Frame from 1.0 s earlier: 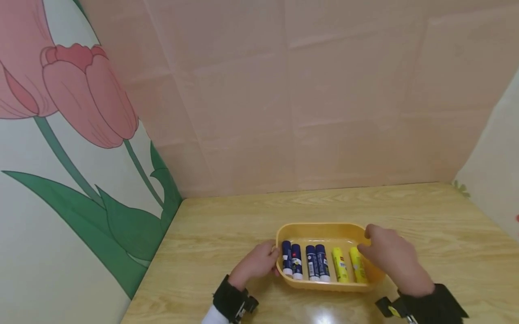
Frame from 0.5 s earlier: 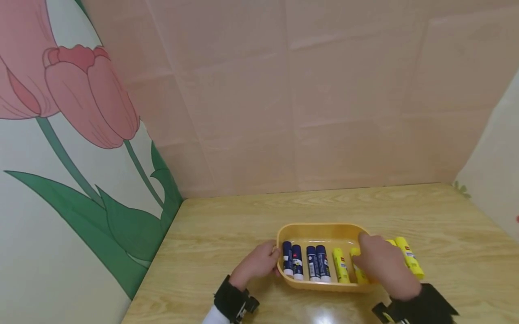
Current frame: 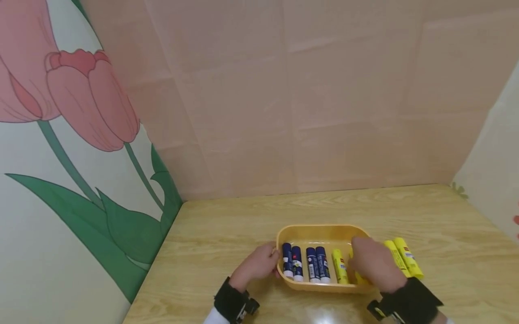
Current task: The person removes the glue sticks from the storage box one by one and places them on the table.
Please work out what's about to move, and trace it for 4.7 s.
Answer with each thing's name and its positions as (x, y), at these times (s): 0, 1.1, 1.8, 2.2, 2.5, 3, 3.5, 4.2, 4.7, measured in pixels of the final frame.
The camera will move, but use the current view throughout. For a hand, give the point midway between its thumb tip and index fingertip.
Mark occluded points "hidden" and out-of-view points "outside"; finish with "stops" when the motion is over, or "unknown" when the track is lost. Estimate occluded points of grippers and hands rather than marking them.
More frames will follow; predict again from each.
yellow glue stick: (356, 269) hidden hidden hidden (354, 260) (355, 251) (358, 246) (362, 245) (370, 241)
right hand: (366, 267) (365, 255) (364, 252) (363, 251) (364, 252) (366, 238) (368, 234) (370, 231) (379, 227)

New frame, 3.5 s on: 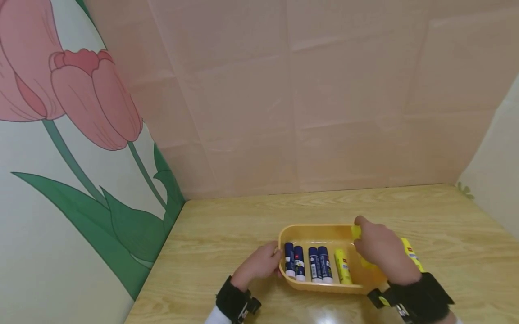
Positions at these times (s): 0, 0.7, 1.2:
yellow glue stick: (361, 247) (364, 245) (373, 241)
right hand: (371, 234) (373, 231) (382, 228)

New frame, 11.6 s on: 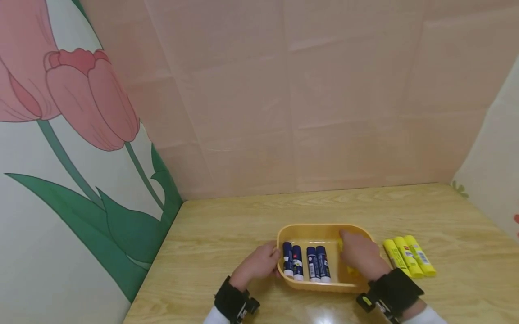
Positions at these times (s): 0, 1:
yellow glue stick: (346, 258) (353, 247)

